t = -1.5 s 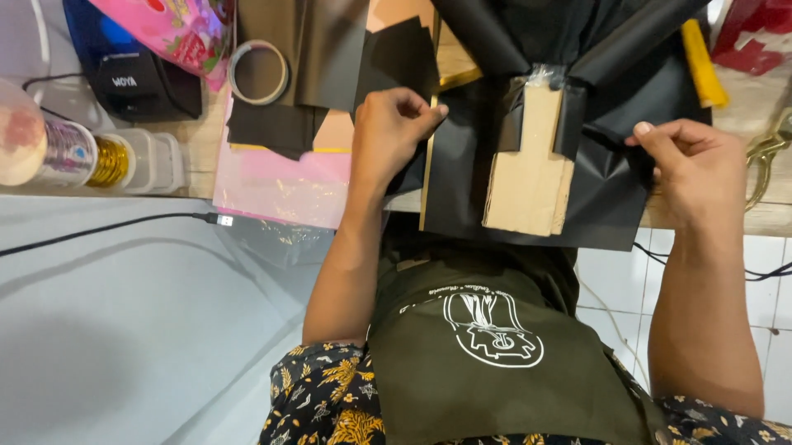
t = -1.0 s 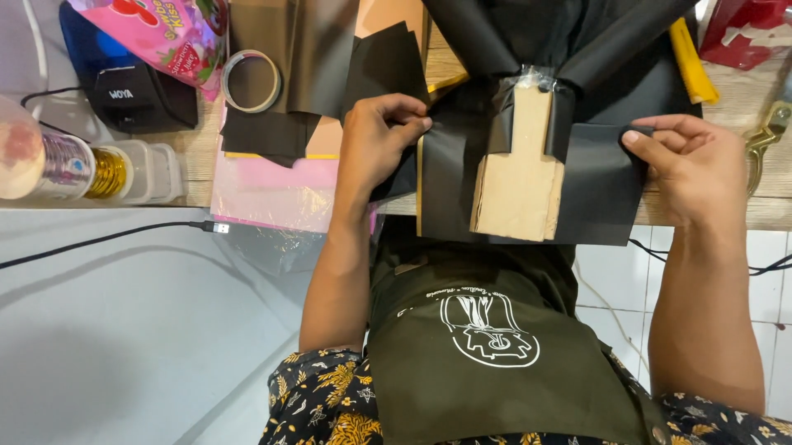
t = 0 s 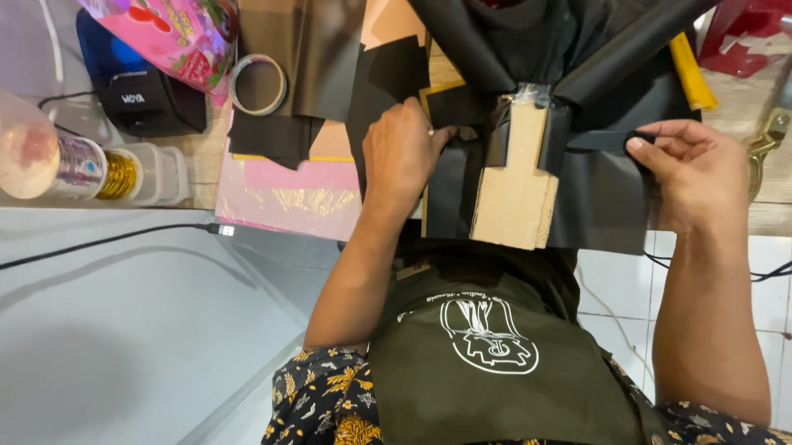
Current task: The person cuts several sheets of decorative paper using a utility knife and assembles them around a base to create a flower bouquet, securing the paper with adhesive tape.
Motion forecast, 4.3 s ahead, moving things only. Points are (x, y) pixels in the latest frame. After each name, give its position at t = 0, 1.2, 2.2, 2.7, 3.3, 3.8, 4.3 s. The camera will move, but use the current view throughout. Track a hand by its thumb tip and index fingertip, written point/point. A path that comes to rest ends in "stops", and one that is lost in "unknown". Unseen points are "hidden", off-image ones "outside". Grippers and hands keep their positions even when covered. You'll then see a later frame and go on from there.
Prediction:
flower bouquet wrapped in black paper: (532, 93) (520, 94) (526, 87) (530, 85) (538, 80) (543, 63) (546, 66)
left hand: (450, 126)/(417, 128) (449, 95)/(443, 89) (442, 80)/(429, 98) (496, 78)/(474, 86) (493, 79)/(489, 92) (501, 63)/(498, 79) (524, 69)/(517, 78)
right hand: (630, 137)/(645, 127) (608, 112)/(621, 102) (617, 110)/(624, 125) (569, 84)/(580, 94) (574, 68)/(579, 81) (571, 76)/(564, 72) (549, 71)/(556, 76)

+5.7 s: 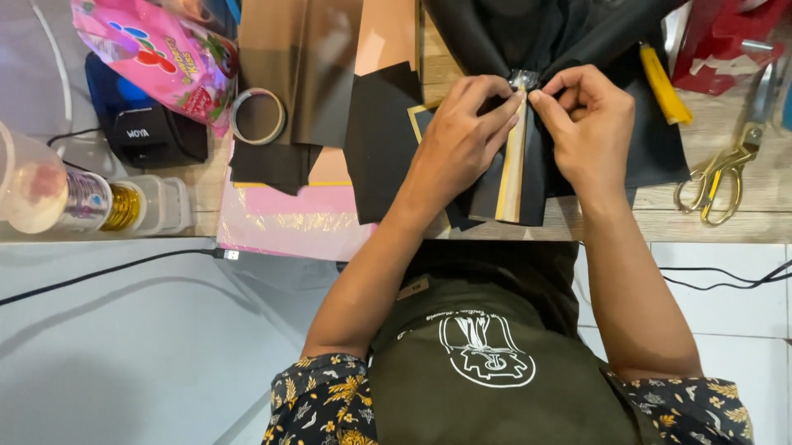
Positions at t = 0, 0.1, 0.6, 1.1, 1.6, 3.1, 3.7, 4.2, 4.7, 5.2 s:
flower bouquet wrapped in black paper: (525, 68) (525, 68) (524, 66) (522, 55) (521, 54) (523, 50) (513, 55) (512, 54) (509, 50) (514, 55)
left hand: (517, 114)/(520, 96) (519, 113)/(520, 96) (521, 118)/(530, 90) (516, 115)/(527, 84) (526, 119)/(528, 84) (520, 118)/(526, 81) (515, 119)/(520, 81) stops
right hand: (532, 90)/(544, 96) (531, 91)/(538, 94) (538, 97)/(527, 86) (533, 95)/(533, 86) (538, 86)/(535, 88) (577, 81)/(574, 69) (559, 74)/(549, 57) (543, 77)/(547, 56) (540, 72)/(540, 57) (533, 79)/(555, 68)

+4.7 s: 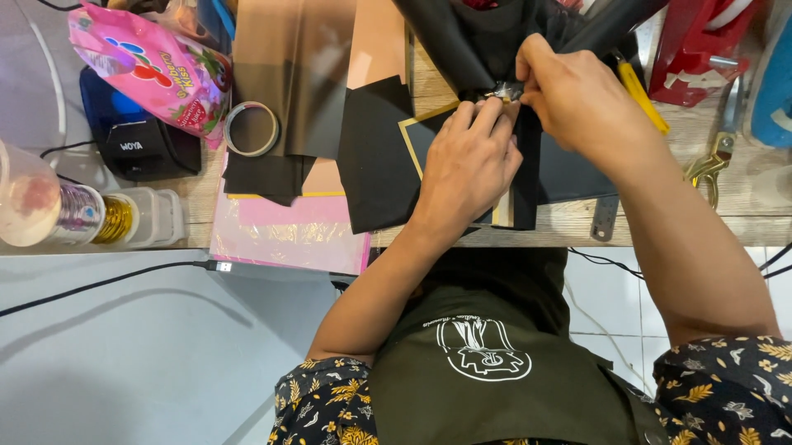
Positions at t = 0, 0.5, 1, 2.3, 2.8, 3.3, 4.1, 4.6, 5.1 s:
flower bouquet wrapped in black paper: (502, 72) (507, 76) (507, 79) (510, 82) (528, 71) (540, 67) (511, 70) (503, 69) (504, 62)
left hand: (508, 135)/(511, 107) (510, 136)/(513, 101) (511, 140)/(511, 104) (495, 141)/(500, 95) (494, 123)/(499, 75) (496, 126)/(509, 73) (493, 125)/(494, 76) (492, 121)/(488, 75) (509, 124)/(502, 95)
right hand: (533, 92)/(532, 78) (526, 98)/(546, 88) (529, 102)/(520, 97) (533, 106)/(520, 104) (710, 73)/(699, 77) (747, 44)/(753, 48) (523, 96)/(525, 72) (524, 92)/(533, 75) (519, 90)/(539, 75)

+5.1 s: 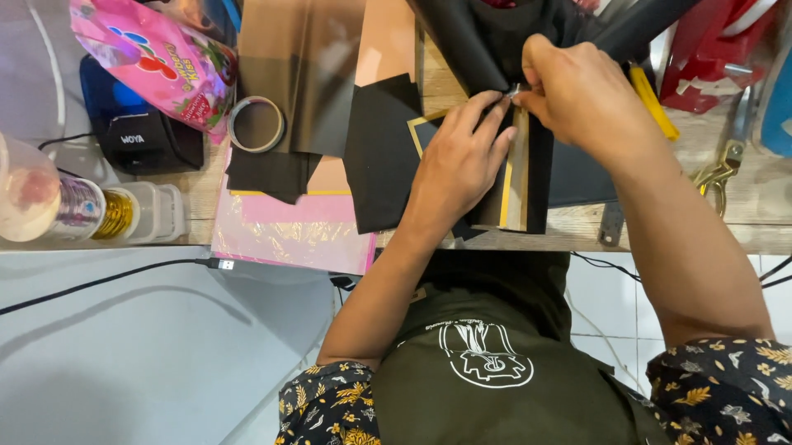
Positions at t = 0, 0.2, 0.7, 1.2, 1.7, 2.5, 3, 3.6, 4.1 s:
flower bouquet wrapped in black paper: (510, 68) (514, 70) (521, 72) (534, 78) (586, 89) (612, 119) (562, 79) (542, 71) (564, 136)
left hand: (513, 131)/(507, 102) (528, 128)/(508, 99) (534, 135)/(511, 103) (529, 137)/(510, 106) (538, 179)/(537, 133) (394, 154)/(404, 152) (490, 157)/(478, 112) (397, 137)/(449, 86) (261, 110)/(281, 70)
right hand: (523, 96)/(544, 82) (524, 94)/(551, 81) (521, 93)/(584, 81) (563, 104)/(569, 134) (602, 152)/(627, 134) (637, 195)/(654, 156) (553, 171)/(594, 123) (559, 163)/(583, 110) (649, 198)/(641, 149)

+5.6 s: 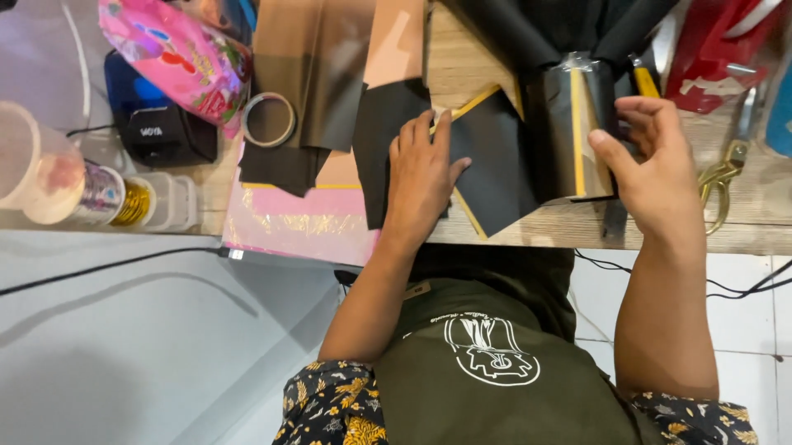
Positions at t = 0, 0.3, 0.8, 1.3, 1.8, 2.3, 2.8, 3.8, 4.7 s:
flower bouquet wrapped in black paper: (574, 52) (563, 62) (563, 62) (563, 62) (563, 62) (563, 62) (580, 66) (583, 85) (583, 85)
folded black paper with gold border: (486, 161) (481, 158) (461, 152) (490, 188) (483, 162) (430, 146) (494, 164) (375, 175) (365, 173)
plain black paper sheets: (381, 142) (381, 161) (360, 170) stops
left hand: (465, 159)/(448, 109) (438, 146)/(429, 135) (407, 168)/(405, 129) (452, 176)/(446, 162) (450, 165)/(435, 168) (437, 154)/(435, 130) (491, 170)/(498, 146) (385, 166)/(369, 159) (356, 158)/(345, 139)
right hand: (600, 132)/(625, 105) (603, 137)/(624, 108) (545, 181)/(570, 134) (512, 208)/(521, 185) (552, 185)/(573, 181) (595, 139)/(606, 133) (617, 142)/(648, 131) (409, 200)/(400, 156) (408, 201)/(415, 148)

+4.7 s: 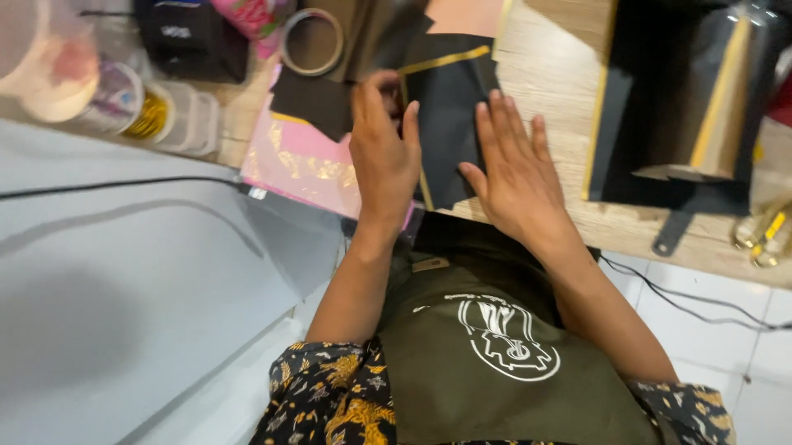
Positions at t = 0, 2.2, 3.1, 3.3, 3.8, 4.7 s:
folded black paper with gold border: (448, 124) (475, 106) (474, 107) (473, 108) (465, 110) (462, 106)
yellow utility knife: hidden (708, 250) (584, 189) (590, 190) (553, 129) (516, 72)
left hand: (416, 105)/(408, 79) (526, 124)/(509, 69) (533, 146)/(508, 67) (534, 147)/(508, 67) (527, 143)/(501, 66) (511, 123)/(481, 35)
right hand: (460, 166)/(481, 106) (695, 249)/(719, 229) (572, 209)/(570, 184) (580, 205)/(575, 182) (551, 151)/(545, 129) (526, 92)/(522, 64)

